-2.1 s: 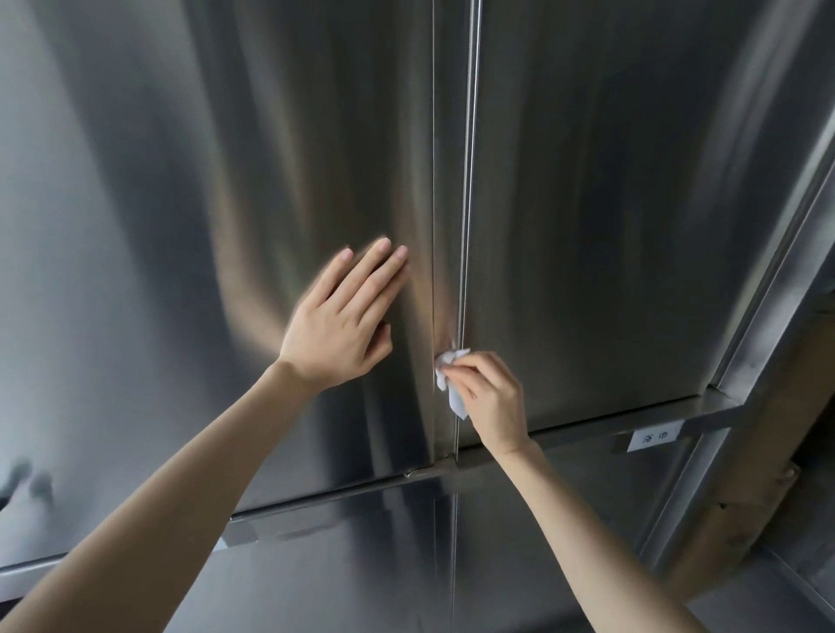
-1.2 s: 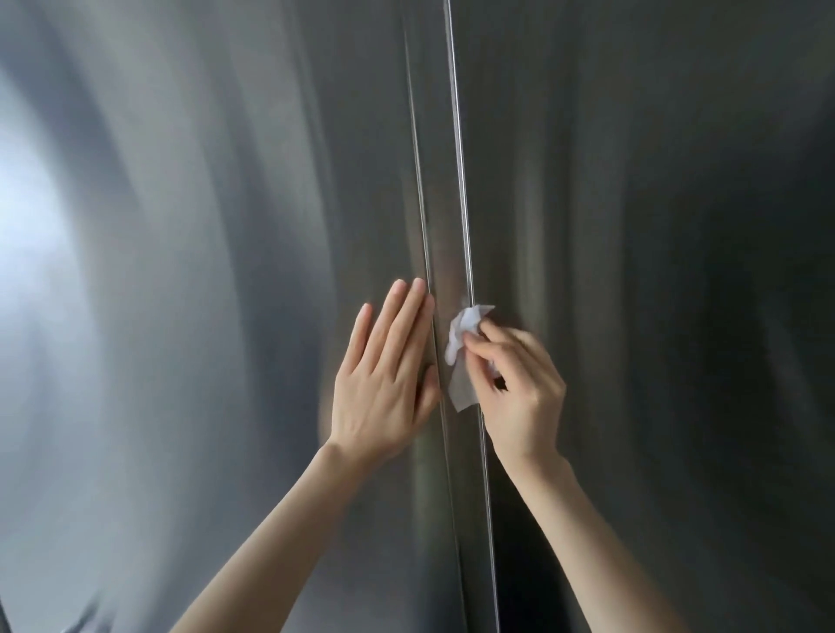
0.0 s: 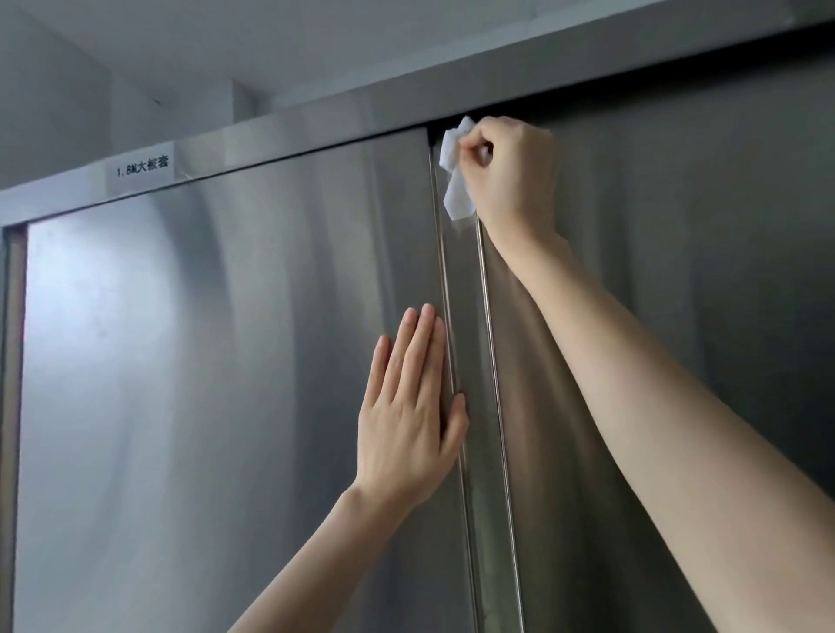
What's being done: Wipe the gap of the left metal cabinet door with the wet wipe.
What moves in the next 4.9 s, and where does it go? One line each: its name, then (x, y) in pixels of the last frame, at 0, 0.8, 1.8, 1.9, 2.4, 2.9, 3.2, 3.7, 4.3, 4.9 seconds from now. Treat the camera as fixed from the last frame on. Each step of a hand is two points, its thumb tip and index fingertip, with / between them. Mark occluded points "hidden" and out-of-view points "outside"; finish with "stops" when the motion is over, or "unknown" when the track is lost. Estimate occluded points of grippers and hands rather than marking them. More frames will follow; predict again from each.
white wet wipe: (457, 166) (497, 515) outside outside outside outside outside outside outside outside
stainless steel sliding cabinet door: (698, 339) (698, 339) (698, 339) (698, 339) (698, 339) (698, 339) (698, 339) (698, 339) (787, 439) (657, 423)
left hand: (452, 386)/(433, 316) (454, 501)/(455, 435) outside outside outside outside outside outside outside outside
right hand: (479, 146)/(467, 151) (503, 500)/(504, 499) outside outside outside outside outside outside outside outside

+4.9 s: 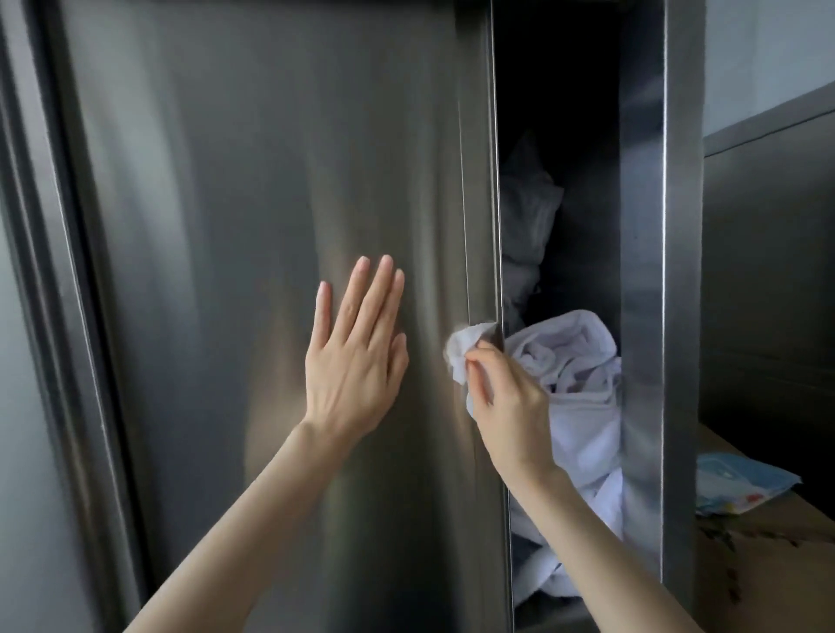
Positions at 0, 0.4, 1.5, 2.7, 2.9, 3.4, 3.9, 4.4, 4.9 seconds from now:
white wet wipe: (467, 355) (455, 273) (449, 128) (487, 156) (486, 149) (472, 116) (460, 100) (470, 280) (465, 398)
left hand: (391, 328)/(389, 269) (378, 298)/(373, 245) (404, 259)/(393, 202) (407, 256)/(395, 199) (406, 258)/(394, 200) (406, 258)/(393, 201) (405, 258)/(391, 199) (404, 351)/(395, 295) (400, 429)/(395, 376)
right hand: (480, 356)/(472, 358) (475, 283)/(459, 262) (472, 120)/(449, 134) (494, 137)/(489, 133) (479, 155)/(482, 138) (474, 140)/(464, 125) (469, 121)/(451, 107) (467, 300)/(458, 290) (464, 422)/(463, 400)

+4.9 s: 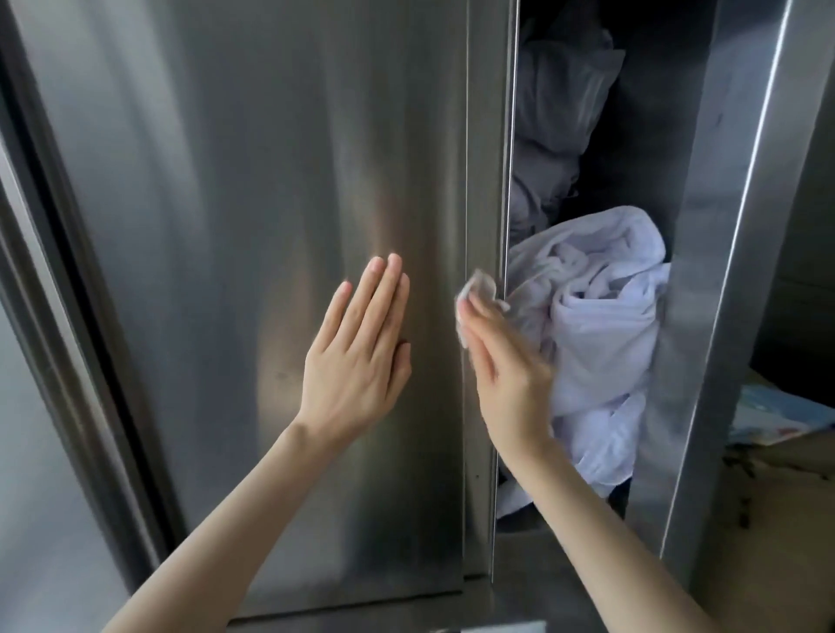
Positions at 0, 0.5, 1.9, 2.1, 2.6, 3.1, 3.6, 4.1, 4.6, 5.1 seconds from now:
white wet wipe: (476, 298) (479, 402) (490, 349) (493, 397) (490, 376) (494, 574) (578, 555) (629, 544) (671, 539) (612, 546)
stainless steel sliding cabinet door: (294, 235) (294, 235) (294, 235) (294, 235) (294, 235) (294, 235) (362, 314) (400, 314) (406, 315) (451, 390)
left hand: (399, 329)/(395, 267) (396, 361)/(390, 299) (412, 483)/(413, 426) (421, 484)/(412, 426) (422, 487)/(411, 423) (425, 503)/(411, 423) (471, 496)/(460, 423) (540, 493)/(531, 420) (563, 490)/(553, 415) (486, 554)/(498, 491)
right hand: (473, 325)/(474, 300) (468, 435)/(468, 411) (491, 376)/(490, 363) (485, 420)/(482, 405) (490, 407)/(489, 389) (488, 610)/(482, 591) (581, 579)/(578, 559) (627, 576)/(626, 549) (672, 571)/(670, 543) (620, 578)/(615, 546)

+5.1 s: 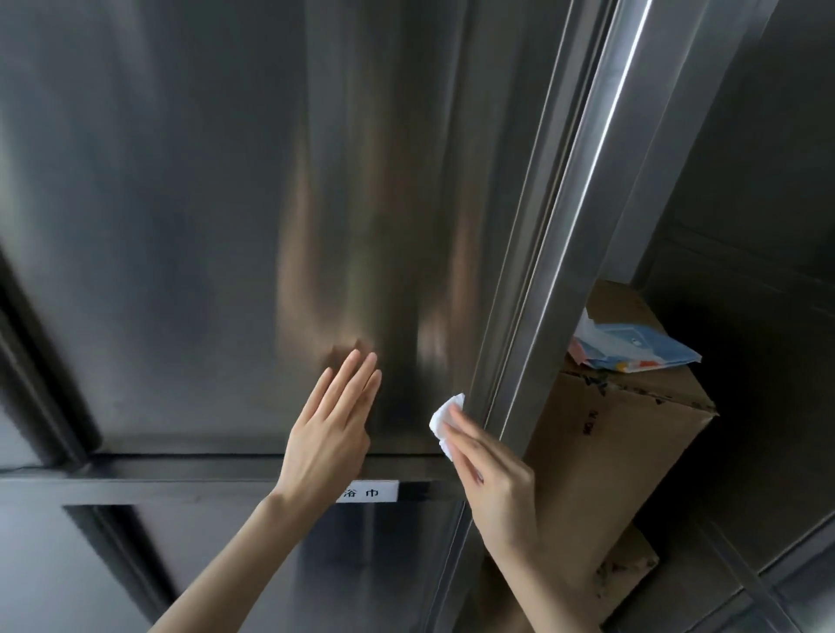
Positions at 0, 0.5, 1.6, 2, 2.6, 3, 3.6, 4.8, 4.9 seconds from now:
white wet wipe: (446, 422) (167, 542) outside (10, 542) (65, 517) (86, 520) (80, 538) (98, 528) (101, 524)
left hand: (343, 419)/(368, 372) outside/(58, 551) outside outside (43, 540)/(48, 504) (52, 530)/(38, 506) (61, 549)/(46, 525) (77, 541)/(50, 518) (78, 540)/(49, 520)
right hand: (447, 445)/(446, 421) (175, 565)/(171, 539) outside (11, 552)/(19, 534) (70, 520)/(67, 511) (94, 533)/(84, 523) (86, 542)/(74, 532) (95, 531)/(94, 518) (101, 527)/(94, 518)

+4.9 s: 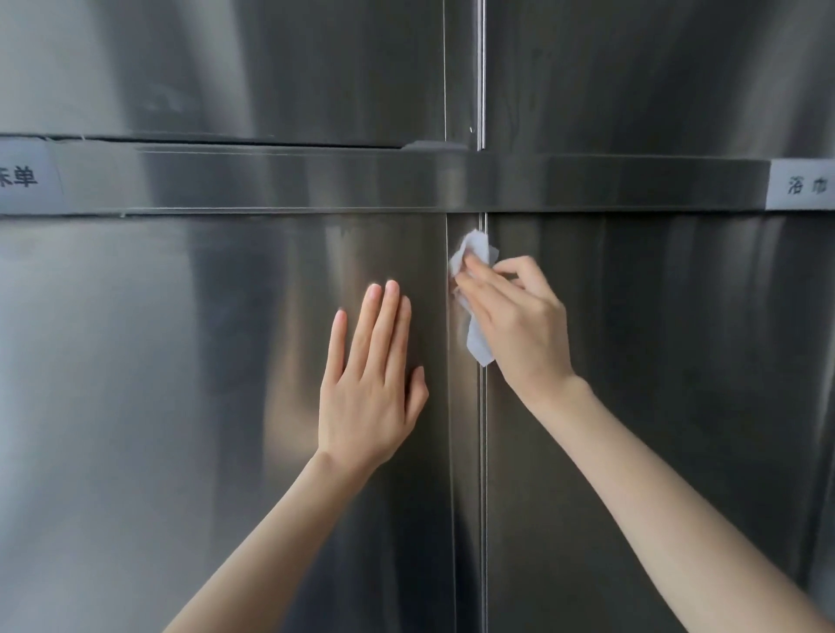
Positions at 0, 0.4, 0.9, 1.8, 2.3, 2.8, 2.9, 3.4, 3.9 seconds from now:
white wet wipe: (474, 281) (476, 329) (474, 361) (464, 467) (465, 592) outside outside outside outside
left hand: (407, 357)/(393, 293) (408, 356)/(394, 292) (408, 357)/(394, 293) (398, 481)/(391, 430) (402, 577)/(399, 533) (406, 588)/(395, 546) (404, 588)/(395, 544) outside outside
right hand: (473, 287)/(464, 272) (476, 324)/(468, 310) (471, 365)/(469, 346) (460, 462)/(451, 451) (463, 620)/(454, 601) outside outside outside outside

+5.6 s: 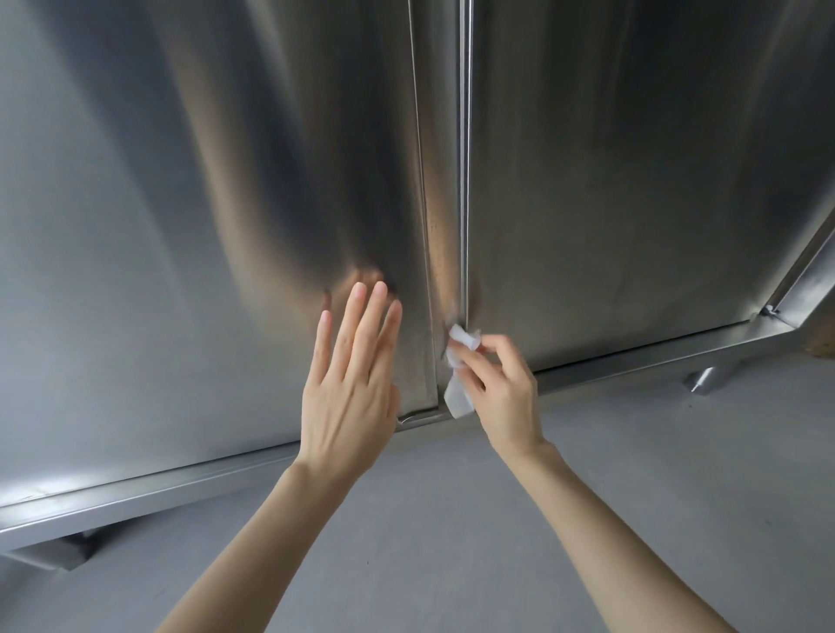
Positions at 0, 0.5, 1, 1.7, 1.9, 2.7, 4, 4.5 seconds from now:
white wet wipe: (459, 365) (460, 331) (467, 208) (459, 226) (459, 340) (455, 189) hidden hidden
left hand: (362, 371)/(382, 298) (338, 373)/(359, 294) (354, 342)/(369, 253) (357, 316)/(366, 231) (350, 313)/(366, 229) (334, 270)/(350, 180) unknown
right hand: (465, 362)/(457, 346) (470, 313)/(462, 312) (481, 199)/(487, 189) (476, 214)/(465, 212) (472, 315)/(469, 323) (482, 166)/(470, 170) unknown

